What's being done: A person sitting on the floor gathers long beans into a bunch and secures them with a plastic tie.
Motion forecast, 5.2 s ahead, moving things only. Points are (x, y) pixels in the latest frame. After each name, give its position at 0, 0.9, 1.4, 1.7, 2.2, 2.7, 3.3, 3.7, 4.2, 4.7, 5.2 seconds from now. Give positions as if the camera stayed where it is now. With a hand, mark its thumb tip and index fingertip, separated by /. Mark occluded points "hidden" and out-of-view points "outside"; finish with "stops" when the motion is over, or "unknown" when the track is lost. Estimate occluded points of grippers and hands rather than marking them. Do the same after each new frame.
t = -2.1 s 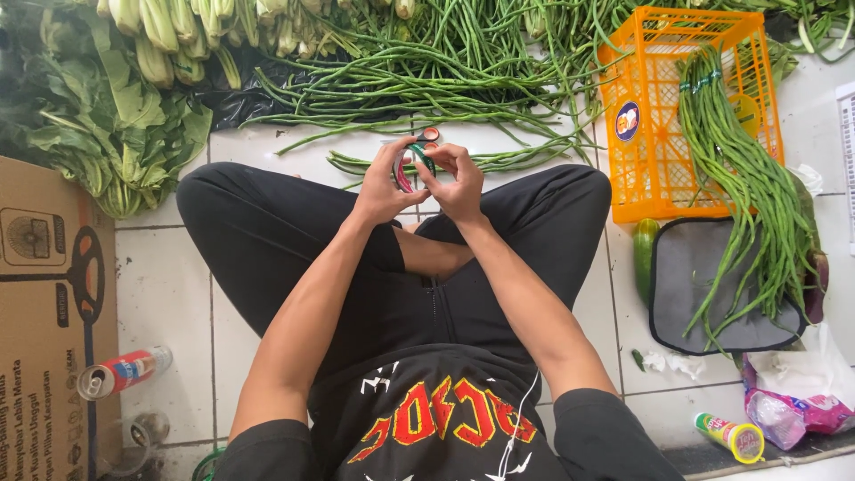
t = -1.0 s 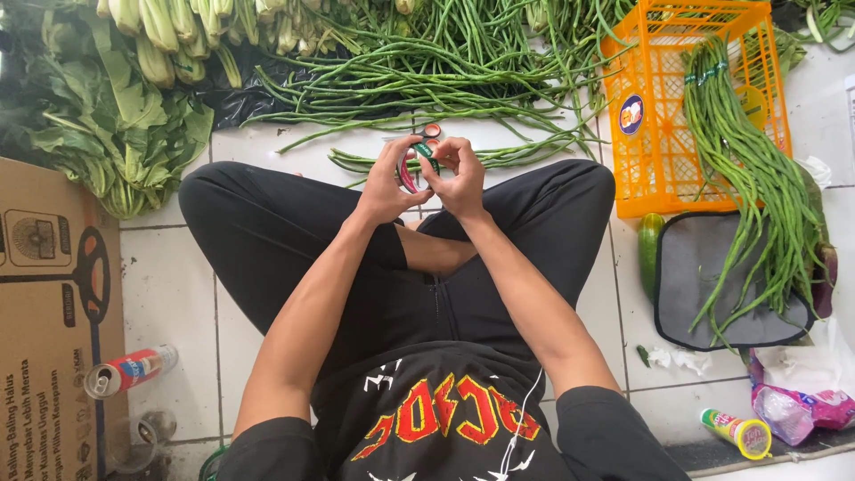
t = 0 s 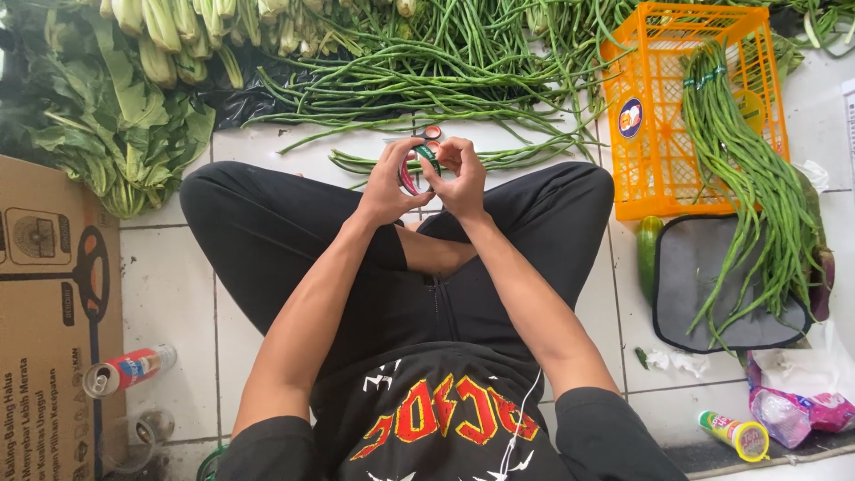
green tape roll: (418, 168) (419, 170) (408, 174) (407, 178) (407, 181) (407, 181) (409, 178) (410, 177) (409, 181) stops
left hand: (433, 193)/(422, 139) (431, 196)/(423, 140) (419, 194)/(409, 143) (415, 201)/(409, 150) (414, 203)/(411, 156) (418, 201)/(411, 155) (418, 198)/(412, 151) (416, 201)/(412, 151) (418, 204)/(418, 158) stops
right hand: (419, 161)/(441, 148) (422, 165)/(432, 138) (419, 165)/(416, 141) (421, 171)/(416, 150) (419, 172)/(417, 154) (420, 170)/(419, 157) (421, 166)/(417, 150) (418, 168)/(415, 152) (420, 169)/(417, 154) (423, 172)/(420, 157) (423, 177)/(420, 150)

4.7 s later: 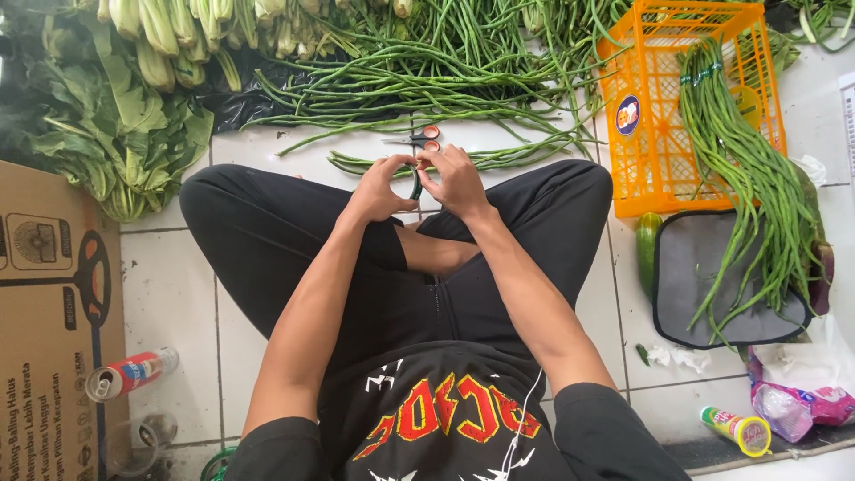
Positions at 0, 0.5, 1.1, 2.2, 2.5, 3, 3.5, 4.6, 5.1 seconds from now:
left hand: (417, 206)/(416, 161) (417, 210)/(416, 164) (419, 213)/(419, 168) (429, 203)/(423, 165) (432, 215)/(425, 167) (424, 208)/(416, 166) (427, 216)/(424, 162) (424, 205)/(415, 174) (428, 206)/(416, 168)
right hand: (420, 172)/(417, 157) (419, 176)/(417, 150) (418, 175)/(418, 157) (423, 174)/(428, 159) (425, 167)/(428, 163) (428, 152)/(433, 154) (420, 158)/(426, 145) (435, 158)/(461, 138) (437, 157)/(464, 139)

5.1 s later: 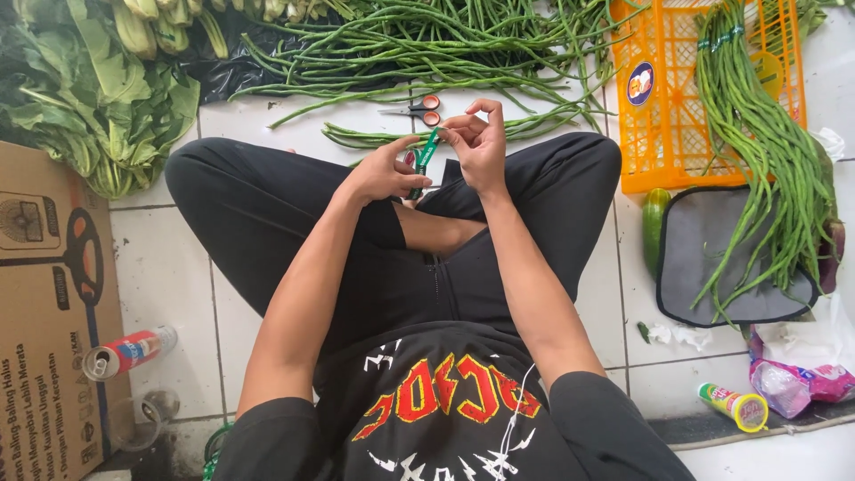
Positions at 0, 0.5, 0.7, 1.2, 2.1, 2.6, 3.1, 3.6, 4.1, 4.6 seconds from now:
orange and black scissors: (418, 111) (418, 111) (418, 111) (418, 111) (418, 111) (418, 111) (423, 111) (425, 116) (455, 131) (453, 148)
left hand: (431, 184)/(419, 143) (434, 182)/(434, 161) (432, 180)/(434, 158) (436, 187)/(431, 159) (436, 189)/(433, 161) (432, 179)/(436, 149) (425, 164)/(418, 134) stops
right hand: (440, 131)/(471, 111) (441, 126)/(474, 108) (443, 126)/(475, 106) (445, 121)/(477, 99) (440, 114)/(471, 78) (427, 106)/(441, 69) (435, 115)/(429, 107) (437, 124)/(434, 106) (465, 148)/(455, 123) (460, 176)/(452, 143)

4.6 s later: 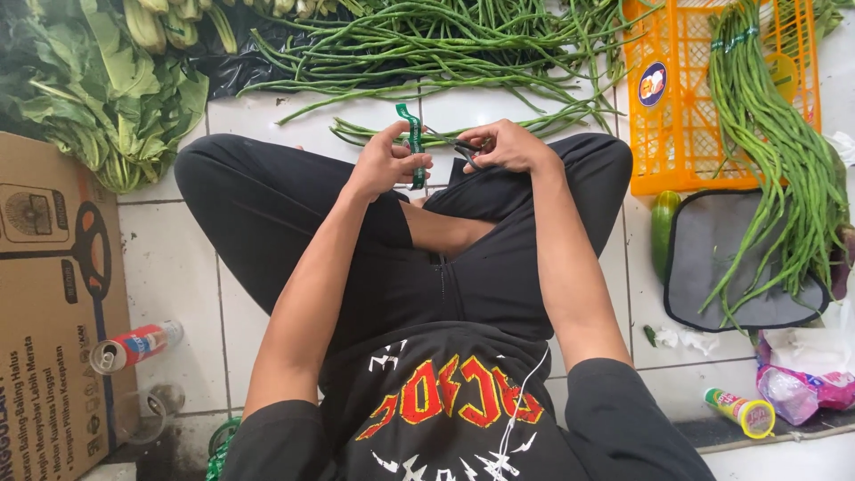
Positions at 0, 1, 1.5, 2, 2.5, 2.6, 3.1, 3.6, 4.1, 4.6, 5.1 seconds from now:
green tape roll: (415, 166) (419, 172) (420, 178) (421, 177) (416, 178) (416, 175) (421, 175) (430, 176) (430, 179) (425, 178) (389, 126)
orange and black scissors: (461, 147) (460, 152) (457, 155) (456, 157) (462, 129) (458, 116) (454, 110) stops
strip of green tape: hidden hidden hidden hidden (411, 127) (411, 121) (427, 129) (439, 141) (446, 136) (447, 132) (481, 97)
left hand: (430, 157)/(425, 131) (435, 170)/(429, 140) (438, 177)/(425, 146) (436, 178)/(424, 146) (429, 177)/(420, 134) (427, 176)/(420, 134) (433, 186)/(426, 141) (435, 192)/(441, 150) (432, 194)/(444, 151) (431, 192)/(437, 146) (395, 152)/(389, 111)
right hand: (468, 175)/(460, 142) (474, 171)/(464, 144) (471, 174)/(463, 148) (475, 171)/(463, 153) (473, 143)/(480, 132) (468, 131)/(475, 124) (449, 112)/(450, 101) (437, 125)/(432, 116) (449, 114)/(454, 104) (452, 109)/(462, 100) (502, 83)/(518, 80)

